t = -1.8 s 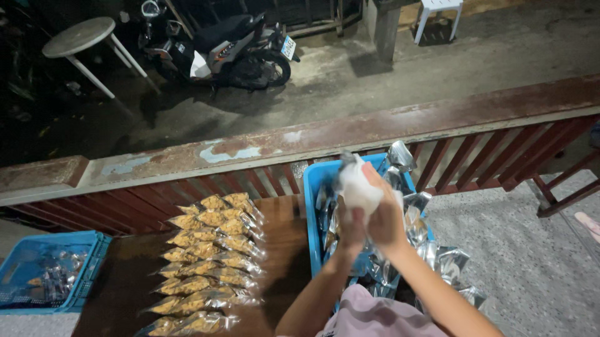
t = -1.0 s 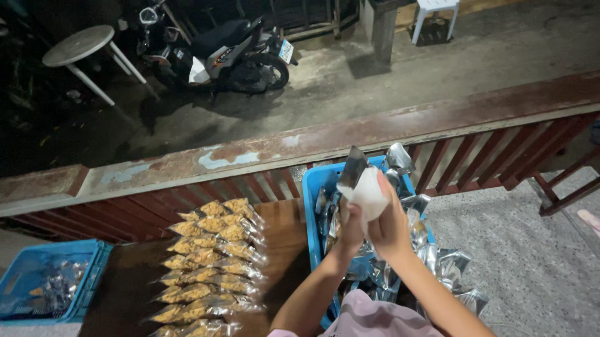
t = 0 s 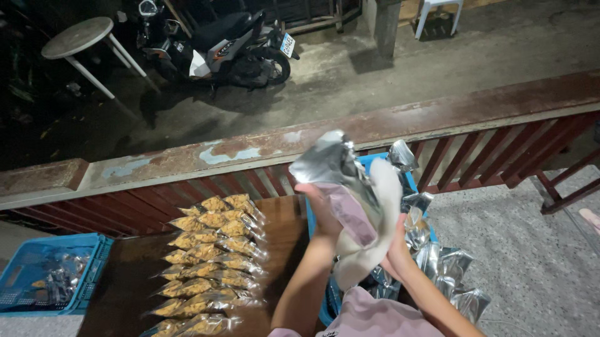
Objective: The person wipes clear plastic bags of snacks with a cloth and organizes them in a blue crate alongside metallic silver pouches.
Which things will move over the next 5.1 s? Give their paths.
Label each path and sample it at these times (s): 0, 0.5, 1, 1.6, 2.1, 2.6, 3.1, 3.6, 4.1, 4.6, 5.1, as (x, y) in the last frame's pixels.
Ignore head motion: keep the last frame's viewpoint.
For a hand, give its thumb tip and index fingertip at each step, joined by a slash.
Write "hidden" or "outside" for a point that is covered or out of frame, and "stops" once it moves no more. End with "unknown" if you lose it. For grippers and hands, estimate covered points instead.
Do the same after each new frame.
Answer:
white cloth: (377, 225) (370, 241) (376, 203) (361, 220) (401, 266) (401, 266) (401, 266) (401, 266) (401, 266) (401, 266) (410, 279)
clear pouch of yellow snacks: (339, 185) (343, 175) (375, 165) (359, 167) (360, 195) (344, 223) (280, 249) (234, 284) (241, 295) (233, 311) (233, 311)
left hand: (302, 188)/(328, 159) (320, 172)/(339, 165) (363, 194)/(358, 170) (337, 170)/(350, 151) (330, 180)/(360, 167) (317, 214)/(313, 208) (257, 245)/(251, 241) (210, 290)/(209, 284) (227, 305)/(226, 301) (268, 293)/(268, 289) (371, 218)/(375, 206)
right hand: (395, 215)/(376, 205) (361, 254)/(367, 224) (367, 185)/(373, 161) (366, 232)/(382, 197) (411, 225)/(401, 208) (362, 209)/(353, 205) (285, 236)/(286, 235) (238, 278)/(239, 274) (240, 297)/(243, 290) (301, 266)/(298, 256) (425, 282)/(435, 263)

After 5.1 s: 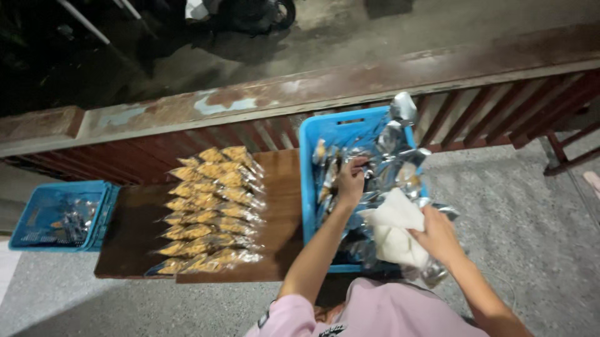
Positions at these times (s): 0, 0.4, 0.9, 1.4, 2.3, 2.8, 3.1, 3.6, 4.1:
white cloth: (397, 229) (405, 214) (422, 212) (420, 185) (434, 187) (423, 193) (431, 172) (406, 176) (422, 183)
clear pouch of yellow snacks: hidden (385, 137) (381, 127) (374, 153) (363, 206) stops
left hand: (361, 171)/(365, 158) (398, 142)/(385, 148) (383, 133)/(376, 133) (353, 133)/(355, 127) (348, 153)/(353, 148) (351, 155)/(356, 150) (350, 158)/(355, 150) (349, 157)/(351, 150) (361, 154)/(363, 156)
right hand: (411, 231)/(421, 213) (433, 211)/(418, 196) (441, 199)/(430, 189) (414, 173)/(403, 170) (421, 169)/(412, 179) (425, 178)/(423, 178) (465, 133)/(438, 136) (422, 165)/(414, 158) (431, 144)/(415, 151)

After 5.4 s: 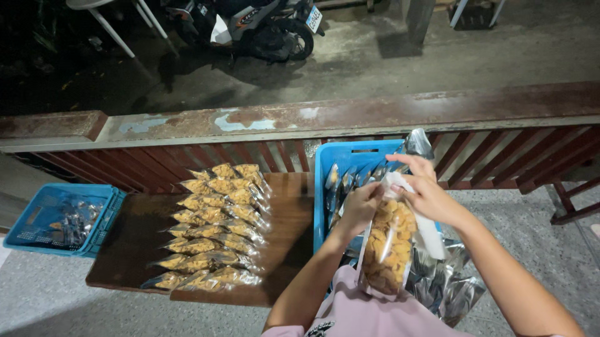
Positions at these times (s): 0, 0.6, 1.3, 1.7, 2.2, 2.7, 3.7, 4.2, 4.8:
white cloth: (420, 215) (415, 210) (416, 216) (421, 225) (423, 209) (399, 202) (409, 201) (424, 188) (398, 179)
clear pouch of yellow snacks: (388, 242) (387, 240) (386, 244) (386, 238) (381, 230) (367, 220) (376, 201) (393, 184) (376, 185)
left hand: (383, 188)/(386, 188) (379, 185)/(381, 188) (378, 185)/(383, 188) (375, 183)/(382, 181) (380, 169)/(385, 169) (373, 159)/(383, 154) (370, 143)/(373, 141) (402, 190)/(381, 164) (404, 199)/(376, 165)
right hand: (395, 190)/(391, 185) (410, 198)/(411, 195) (402, 193)/(390, 173) (416, 199)/(417, 190) (409, 182)/(402, 174) (402, 174)/(403, 162) (412, 170)/(414, 165) (436, 162)/(424, 167) (409, 170)/(394, 155)

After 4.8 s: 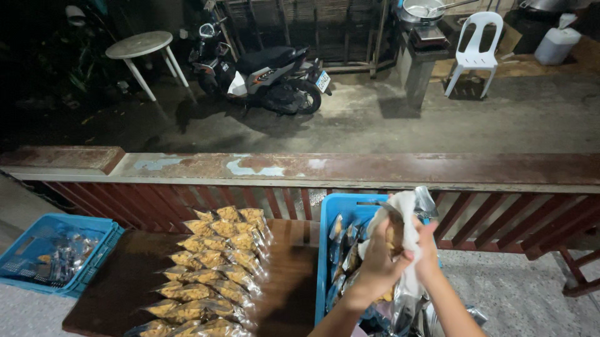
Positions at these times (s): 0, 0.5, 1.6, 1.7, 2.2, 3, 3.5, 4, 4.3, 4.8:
white cloth: (407, 234) (404, 232) (390, 223) (391, 228) (402, 293) (394, 266) (388, 281) (399, 264) (391, 283) (396, 304)
clear pouch of yellow snacks: (386, 239) (386, 240) (380, 222) (375, 214) (371, 219) (385, 218) (373, 208) (382, 210) (383, 210) (389, 230)
left hand: (416, 255)/(387, 218) (413, 256)/(380, 215) (383, 234)/(389, 216) (375, 225)/(378, 206) (330, 219)/(359, 207) (356, 226)/(400, 213) (363, 209)/(359, 188) (373, 221)/(379, 204) (366, 203)/(372, 190) (359, 203)/(391, 193)
right hand: (418, 226)/(403, 210) (401, 237)/(396, 219) (387, 238)/(405, 210) (388, 243)/(408, 210) (404, 249)/(404, 236) (379, 229)/(379, 203) (376, 254)/(401, 225) (383, 228)/(380, 209) (385, 255)/(392, 248) (417, 275)/(413, 245)

